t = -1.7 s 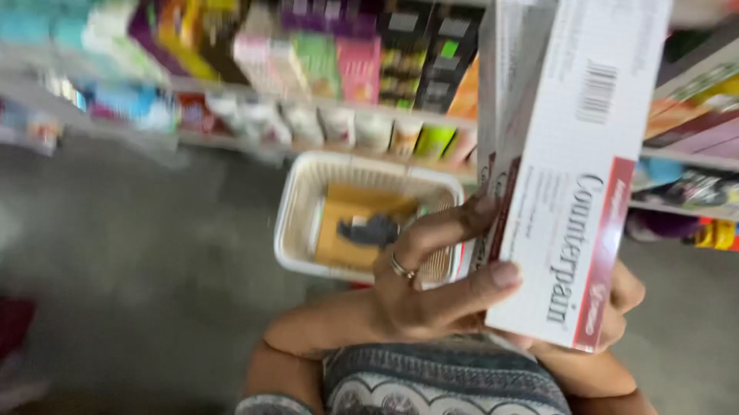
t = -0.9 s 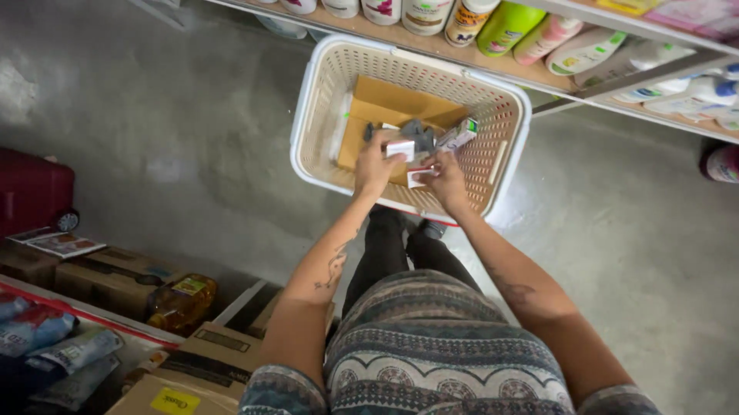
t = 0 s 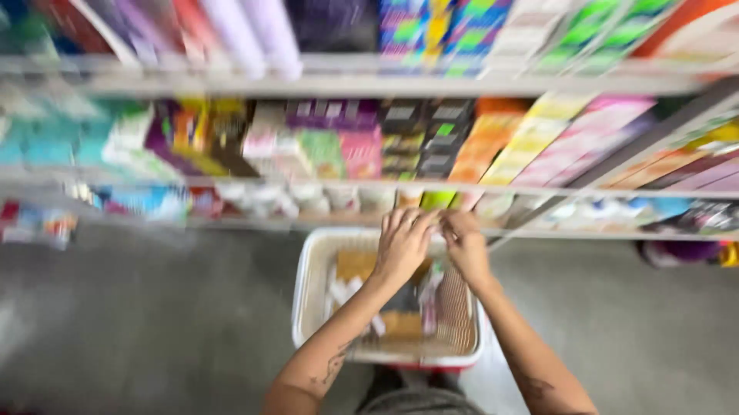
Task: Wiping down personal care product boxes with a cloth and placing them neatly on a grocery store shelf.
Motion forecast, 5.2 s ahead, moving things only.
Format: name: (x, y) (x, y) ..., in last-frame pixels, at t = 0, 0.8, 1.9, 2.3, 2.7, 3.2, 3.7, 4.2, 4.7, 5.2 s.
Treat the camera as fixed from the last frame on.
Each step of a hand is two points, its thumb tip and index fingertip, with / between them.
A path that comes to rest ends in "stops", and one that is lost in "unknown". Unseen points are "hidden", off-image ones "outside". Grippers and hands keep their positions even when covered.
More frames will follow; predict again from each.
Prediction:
white and red Counterpain boxes: hidden outside (353, 306) (369, 332) (369, 332) (369, 332) hidden hidden hidden hidden
white and red Counterpain boxes: hidden hidden hidden hidden outside outside (431, 287) (361, 310) (360, 323) (360, 323)
white and red Counterpain boxes: hidden hidden hidden hidden hidden hidden hidden hidden (537, 1) outside
left hand: (434, 227)/(440, 209) outside (365, 321)/(365, 295) (401, 243)/(400, 239) outside (539, 54)/(563, 21) (431, 299)/(424, 263) (371, 309)/(370, 289) (489, 119)/(509, 96) outside
right hand: (443, 231)/(440, 223) outside (380, 321)/(368, 298) (431, 234)/(425, 220) outside (556, 58)/(569, 9) (436, 295)/(433, 259) (383, 312)/(370, 290) (537, 79)/(536, 57) outside

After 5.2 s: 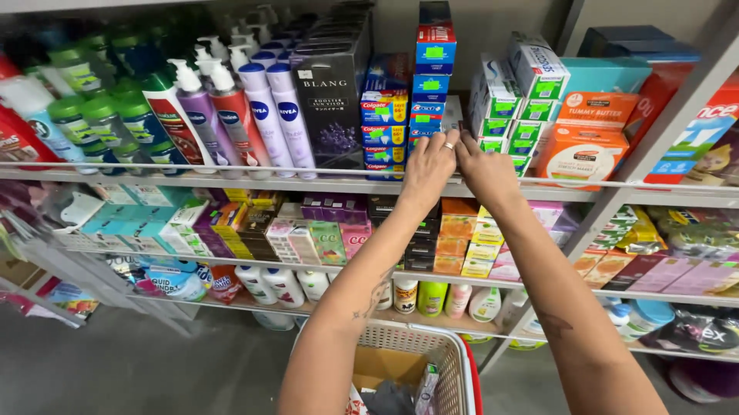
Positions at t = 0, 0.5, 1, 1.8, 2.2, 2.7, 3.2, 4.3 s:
white and red Counterpain boxes: (453, 121) (457, 195) (368, 356) (371, 375) stops
white and red Counterpain boxes: hidden hidden hidden (451, 171) (456, 135) (456, 135) (455, 139) (453, 152)
left hand: (446, 142)/(448, 148) (460, 245)/(457, 193) (369, 354)/(363, 325) (396, 269)/(395, 262) (450, 160)/(456, 172) (445, 163)/(449, 175) (443, 177)/(452, 166) (432, 187)/(442, 179)
right hand: (471, 159)/(457, 138) (465, 235)/(461, 198) (381, 356)/(376, 326) (429, 238)/(422, 230) (470, 159)/(467, 160) (472, 164)/(469, 168) (470, 169)/(467, 164) (454, 184)/(449, 153)

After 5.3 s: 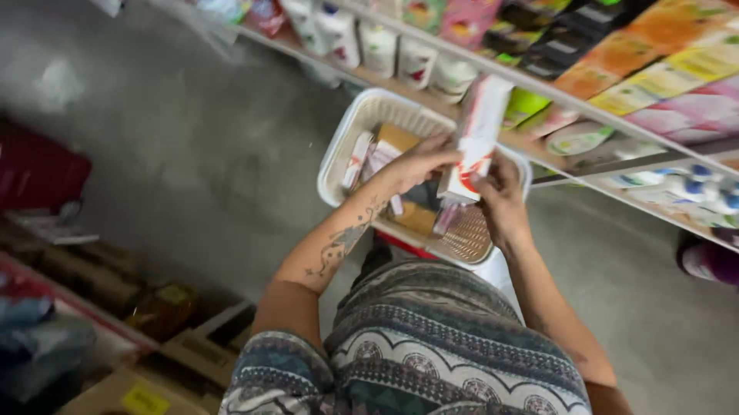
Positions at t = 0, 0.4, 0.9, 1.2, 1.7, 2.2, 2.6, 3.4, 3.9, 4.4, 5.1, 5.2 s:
white and red Counterpain boxes: (476, 141) (394, 160) stops
blue and red Crest toothpaste boxes: hidden hidden hidden hidden hidden hidden (586, 72) (420, 199) (399, 198) (397, 219) stops
gray cloth: (423, 196) (423, 196) (423, 196) (423, 196) (423, 196) (423, 196) (423, 196) (423, 196) (423, 196) (424, 169) (430, 180) (428, 178)
left hand: (466, 155)/(455, 132) (402, 171)/(389, 161) outside unknown
right hand: (472, 171)/(487, 149) (406, 189)/(410, 168) outside unknown

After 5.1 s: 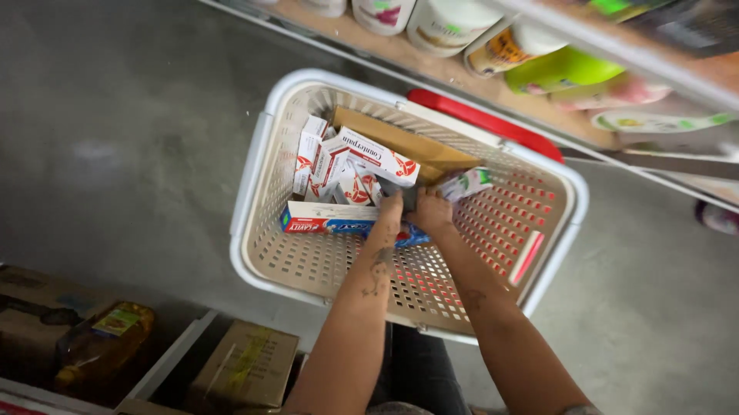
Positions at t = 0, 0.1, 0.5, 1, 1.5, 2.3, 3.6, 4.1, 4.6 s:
gray cloth: (404, 195) (402, 195) (395, 197) (483, 242) (647, 301) (631, 160) outside outside outside
white and green Sensodyne box: hidden hidden (402, 235) (390, 243) (454, 192) (508, 240) (675, 294) (684, 309) (625, 285)
left hand: (401, 196)/(394, 199) (401, 195)/(397, 203) (412, 196)/(387, 201) (418, 225)/(388, 207) (444, 160)/(464, 182) (530, 204)/(530, 177) outside/(734, 228) outside/(729, 219) (684, 230)/(668, 280)
right hand: (407, 218)/(424, 196) (407, 221)/(426, 200) (422, 233)/(422, 233) (515, 239)/(509, 218) (717, 321)/outside (686, 160)/outside outside outside outside

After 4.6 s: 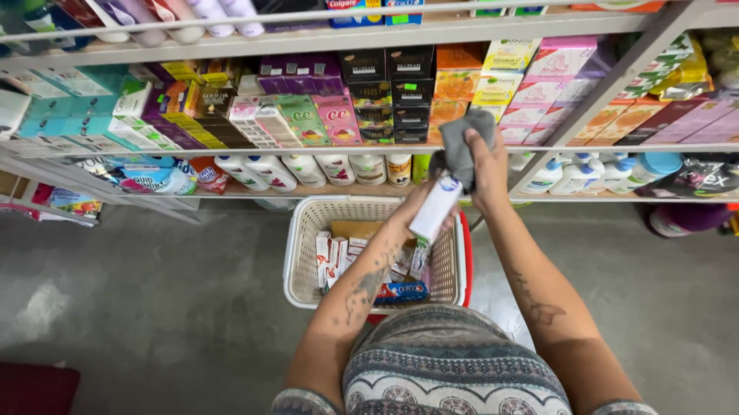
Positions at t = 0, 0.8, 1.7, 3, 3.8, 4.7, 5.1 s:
gray cloth: (464, 144) (492, 135) (459, 195) (463, 180) (514, 162) outside outside
white and green Sensodyne box: (439, 202) (450, 184) (417, 174) (443, 172) outside outside outside
left hand: (440, 167)/(457, 193) (444, 162)/(459, 173) (400, 134)/(417, 150) (441, 158)/(436, 157) (564, 73)/outside outside outside
right hand: (469, 127)/(476, 119) (503, 133)/(502, 126) (487, 184)/(484, 173) (443, 169)/(468, 156) (498, 131)/(539, 50) outside outside

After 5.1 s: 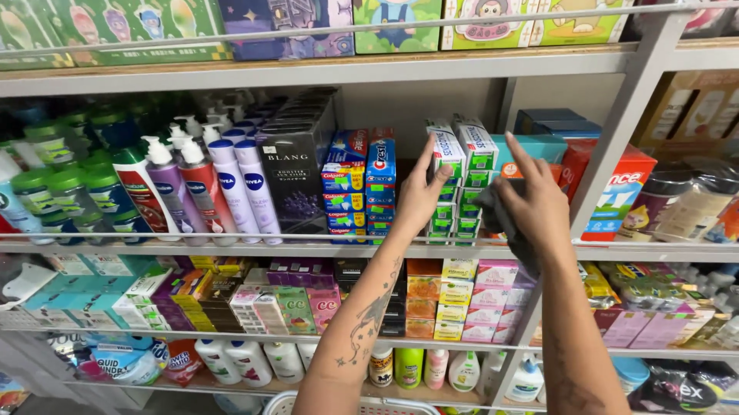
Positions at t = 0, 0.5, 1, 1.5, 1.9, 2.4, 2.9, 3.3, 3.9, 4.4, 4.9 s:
gray cloth: (508, 225) (499, 218) (500, 221) (441, 391) outside outside outside (382, 365) (455, 306) (441, 312) (447, 323)
white Sensodyne box with green leaves: hidden hidden hidden hidden outside outside (304, 379) (298, 337) (370, 341) (407, 356) (421, 367)
left hand: (454, 161)/(435, 134) (457, 157)/(445, 132) (458, 159)/(439, 139) (415, 367)/(420, 364) outside outside outside/(349, 400) (361, 384)/(347, 366) (386, 358)/(404, 370) (417, 364)/(428, 355) (445, 378)/(442, 361)
right hand: (496, 183)/(508, 136) (487, 185)/(486, 145) (490, 188)/(488, 146) (422, 389)/(432, 362) outside outside outside/(387, 395) (388, 358)/(389, 360) (458, 303)/(480, 293) (439, 310)/(454, 284) (451, 307)/(464, 292)

